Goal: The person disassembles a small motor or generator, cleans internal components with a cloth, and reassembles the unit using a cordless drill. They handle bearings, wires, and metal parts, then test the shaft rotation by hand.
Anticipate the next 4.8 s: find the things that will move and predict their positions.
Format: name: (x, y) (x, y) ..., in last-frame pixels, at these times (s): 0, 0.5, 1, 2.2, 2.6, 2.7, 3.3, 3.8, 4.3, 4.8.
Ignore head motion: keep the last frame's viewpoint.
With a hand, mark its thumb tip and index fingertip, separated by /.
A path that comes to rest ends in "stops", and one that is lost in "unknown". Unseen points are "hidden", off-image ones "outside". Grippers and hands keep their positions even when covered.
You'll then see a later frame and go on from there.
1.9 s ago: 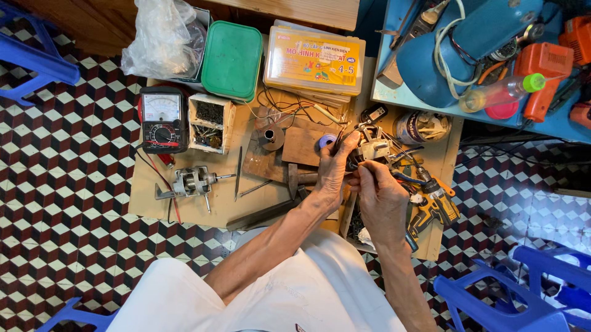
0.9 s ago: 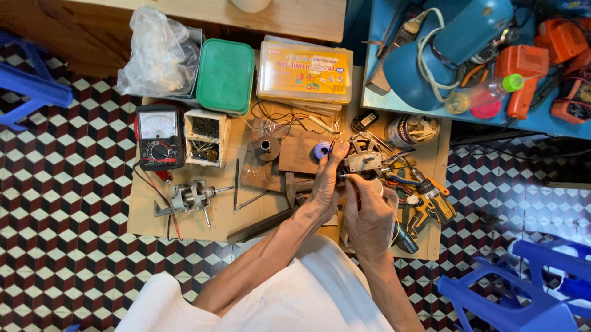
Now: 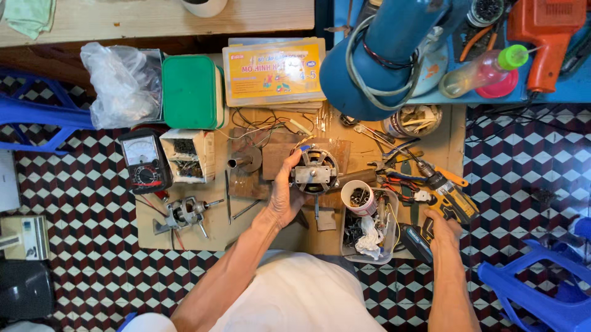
round metal fan motor with wires: (314, 172) (297, 188) (277, 200) (283, 200) (284, 199) (281, 201) (282, 202) (284, 205) (284, 207) (281, 200)
yellow and black cordless drill: (448, 200) (481, 292) (388, 284) (349, 263) (350, 261) (354, 261) (375, 261) (360, 274) (357, 281) hidden
left hand: (293, 154)/(312, 152) (280, 170)/(299, 170) (258, 185)/(278, 183) (265, 191)/(278, 179) (266, 191)/(278, 179) (264, 193)/(274, 179) (272, 198)/(277, 181) (274, 201)/(282, 183) (269, 200)/(283, 185) (268, 185)/(280, 172)
right hand: (427, 209)/(436, 207) (452, 285)/(472, 261) (363, 294)/(371, 275) (323, 273)/(336, 259) (324, 273)/(337, 257) (328, 277)/(341, 254) (344, 273)/(353, 263) (337, 285)/(343, 262) (335, 288)/(338, 265) unknown

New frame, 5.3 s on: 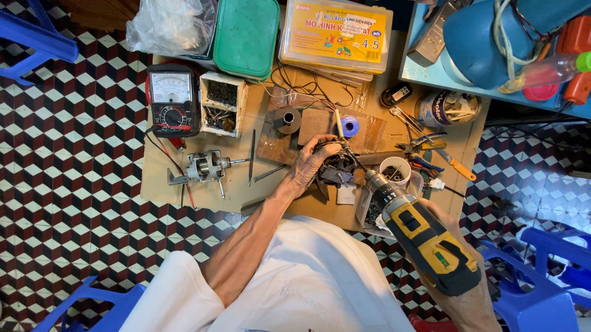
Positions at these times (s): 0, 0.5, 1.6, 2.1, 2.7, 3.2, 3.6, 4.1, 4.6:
round metal fan motor with wires: (336, 165) (335, 165) (335, 164) (334, 164) (335, 163) (335, 163) (336, 165) (333, 151) (341, 158)
yellow and black cordless drill: hidden hidden hidden hidden hidden hidden hidden (537, 234) (520, 204)
left hand: (337, 148)/(336, 140) (333, 146)/(334, 139) (334, 148)/(331, 138) (334, 148)/(330, 139) (334, 149)/(330, 139) (335, 147)/(331, 139) (336, 147)/(333, 139) (323, 127)/(335, 131) (336, 130)/(342, 137)

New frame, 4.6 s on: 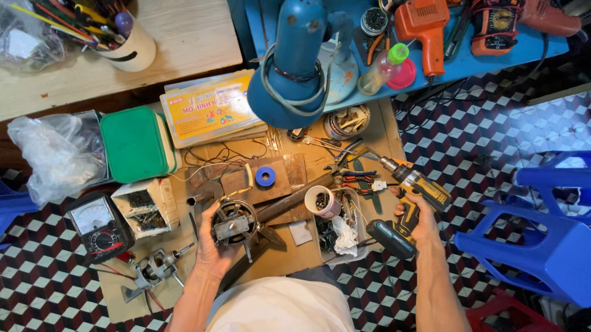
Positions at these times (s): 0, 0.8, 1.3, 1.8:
round metal fan motor with wires: (234, 224) (193, 221) (154, 229) (148, 237)
yellow and black cordless drill: (417, 192) (370, 191) stops
open grease can with stick: (347, 121) (347, 119) (353, 156) (226, 201)
left hand: (214, 204)/(229, 204) (162, 214)/(193, 195) (110, 237)/(144, 207) (107, 237)/(148, 209)
right hand: (410, 194)/(402, 193) (354, 121)/(356, 121) (368, 160)/(368, 167) (241, 192)/(244, 189)

